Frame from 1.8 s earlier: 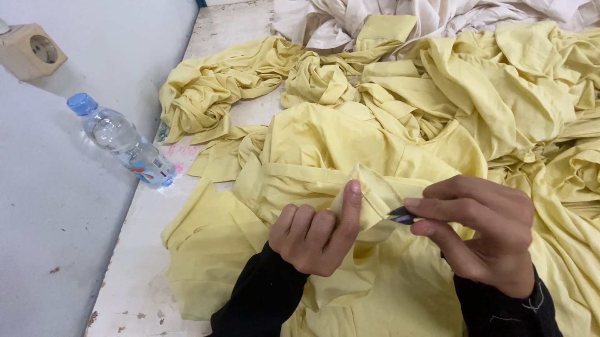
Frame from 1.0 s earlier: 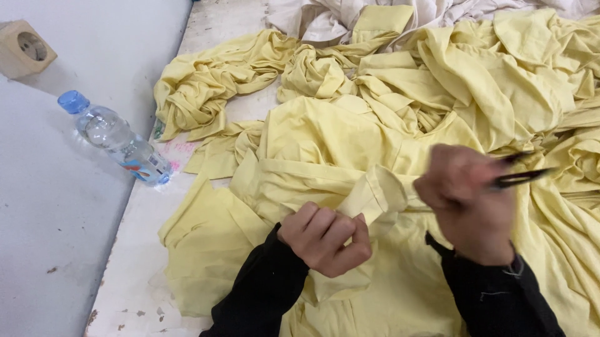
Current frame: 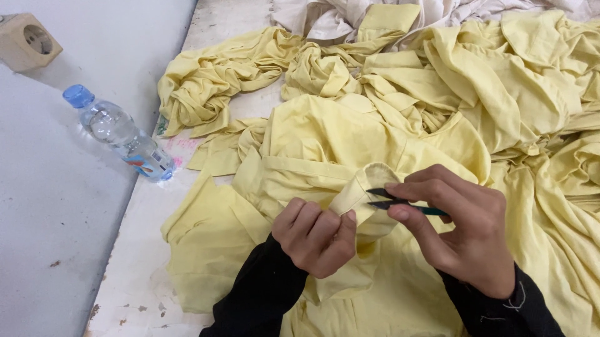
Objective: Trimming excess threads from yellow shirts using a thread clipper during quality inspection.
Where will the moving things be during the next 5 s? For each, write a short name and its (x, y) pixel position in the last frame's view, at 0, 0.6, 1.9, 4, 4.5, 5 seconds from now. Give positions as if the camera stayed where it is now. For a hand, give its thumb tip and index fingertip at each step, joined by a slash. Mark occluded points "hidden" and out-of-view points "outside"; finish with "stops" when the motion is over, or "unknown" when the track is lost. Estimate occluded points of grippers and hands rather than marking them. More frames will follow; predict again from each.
yellow shirt: (356, 243) (357, 244) (357, 245) (342, 217) (345, 225) (332, 244)
left hand: (349, 212)/(345, 223) (347, 218)/(345, 226) (345, 225)/(341, 235) (191, 216)/(179, 199) (161, 285)/(159, 271) (243, 314)/(230, 294)

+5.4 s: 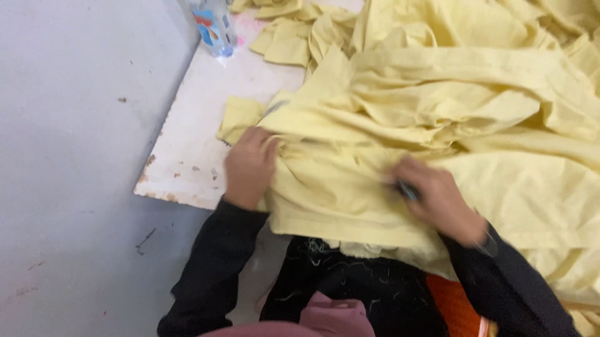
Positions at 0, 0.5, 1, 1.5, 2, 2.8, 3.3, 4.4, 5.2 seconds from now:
black and teal thread clipper: (406, 190) (437, 247) (485, 258) (446, 159) (520, 135) (522, 157) (509, 172) (495, 201) (516, 221)
yellow shirt: (394, 154) (425, 168) (446, 148) (425, 171) (429, 177) (427, 159) (407, 155) (414, 156) (422, 177)
left hand: (280, 140)/(276, 139) (375, 104)/(368, 99) (383, 11)/outside (403, 174)/(371, 176) (326, 208)/(324, 230) (328, 156)/(305, 146) (442, 195)/(410, 174) (376, 174)/(380, 187) (395, 248)/(392, 268)
right hand: (399, 192)/(385, 178) (462, 252)/(421, 224) (465, 252)/(453, 238) (424, 161)/(425, 142) (499, 117)/(498, 124) (490, 142)/(483, 137) (482, 155)/(481, 145) (491, 179)/(491, 172) (505, 195)/(499, 190)

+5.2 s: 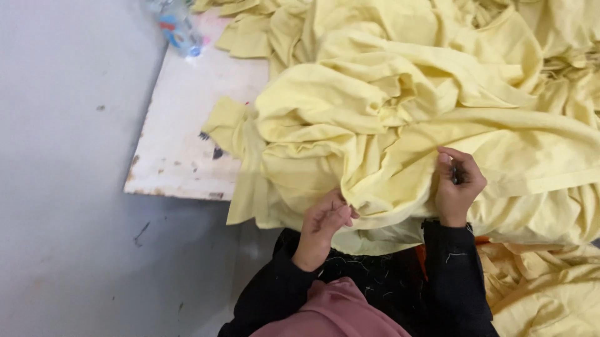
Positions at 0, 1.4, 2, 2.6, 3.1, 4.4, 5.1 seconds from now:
black and teal thread clipper: (456, 173) (423, 193) (414, 191) (399, 204) (390, 181) (386, 184) (386, 185)
yellow shirt: (370, 145) (365, 124) stops
left hand: (347, 206)/(346, 223) (229, 176)/(226, 178) (354, 181)/(348, 191) (357, 194)/(348, 199) (356, 188)/(357, 190) stops
right hand: (446, 153)/(441, 149) (435, 190)/(406, 195) (392, 207)/(396, 174) (376, 192)/(370, 193) (378, 187)/(388, 171) (370, 194)/(378, 179) (374, 190)/(379, 184)

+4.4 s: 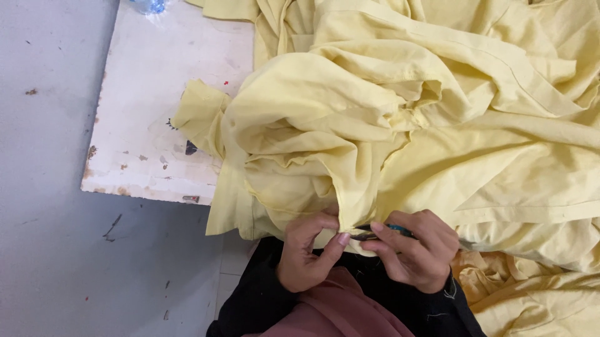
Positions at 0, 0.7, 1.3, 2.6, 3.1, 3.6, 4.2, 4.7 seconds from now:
black and teal thread clipper: (384, 231) (384, 233) (510, 232) (494, 203) hidden hidden (536, 209) (565, 218)
yellow shirt: (366, 150) (367, 148) (365, 165) (347, 173) (521, 7) (510, 58) (400, 123) (411, 118)
left hand: (347, 233)/(348, 232) (348, 234)/(350, 234) (210, 200)/(201, 189) (203, 203)/(208, 182) outside (270, 107)/(271, 117) (282, 175)/(280, 169) (280, 173)/(269, 193)
right hand: (363, 240)/(375, 224) (369, 237)/(375, 231) (490, 205)/(492, 209) (468, 194)/(472, 191) unknown

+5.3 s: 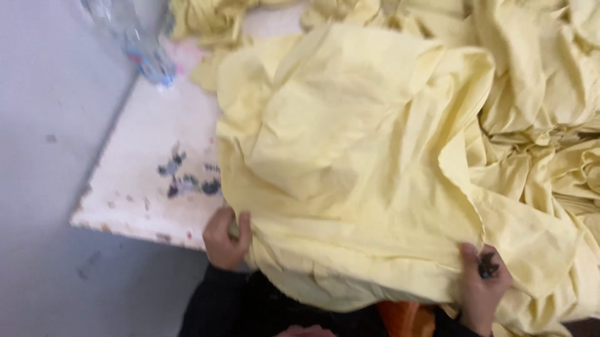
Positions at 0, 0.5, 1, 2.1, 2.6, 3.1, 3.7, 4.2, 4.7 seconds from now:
black and teal thread clipper: (487, 266) (482, 255) hidden hidden hidden hidden (316, 274) (320, 295) (377, 243)
yellow shirt: (356, 164) (360, 165) (389, 198) (328, 233) (394, 49) (380, 182) (348, 186) (342, 183) (351, 183)
left hand: (244, 214)/(238, 221) (238, 206)/(244, 204) (202, 190)/(206, 185) (139, 116)/(152, 122) outside (217, 215)/(223, 199) (271, 122)/(265, 128) (271, 215)/(275, 204) (322, 225)/(304, 220)
right hand: (468, 246)/(475, 266) (466, 237)/(476, 270) (531, 245)/(538, 233) unknown

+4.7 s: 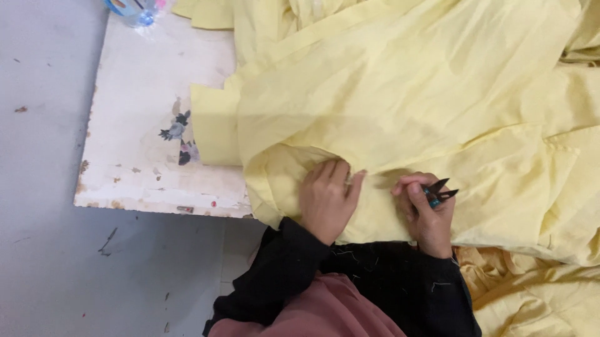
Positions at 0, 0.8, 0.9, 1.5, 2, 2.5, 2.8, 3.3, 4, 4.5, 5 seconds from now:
black and teal thread clipper: (437, 194) (358, 218) (363, 218) (357, 208) (362, 217) (386, 221) (501, 201) (484, 169) (449, 104) (524, 22) outside
yellow shirt: (403, 126) (398, 128) (398, 129) (401, 126) (399, 124) (392, 126) (389, 140) (407, 135) (366, 172) (405, 97) (397, 134)
left hand: (369, 179)/(346, 175) (333, 202)/(346, 213) (336, 205)/(348, 211) (338, 213)/(347, 219) (332, 220)/(346, 223) (271, 195)/(250, 180) (192, 172)/(174, 165) (324, 223)/(325, 227) (287, 104)/(281, 77) (391, 58)/(331, 54) outside
right hand: (411, 182)/(401, 181) (365, 216)/(351, 215) (368, 212)/(355, 212) (362, 210)/(361, 216) (364, 208)/(350, 211) (368, 223)/(369, 199) (475, 191)/(480, 180) outside (429, 114)/(419, 71) (445, 45)/(473, 20) (550, 72)/(564, 25)

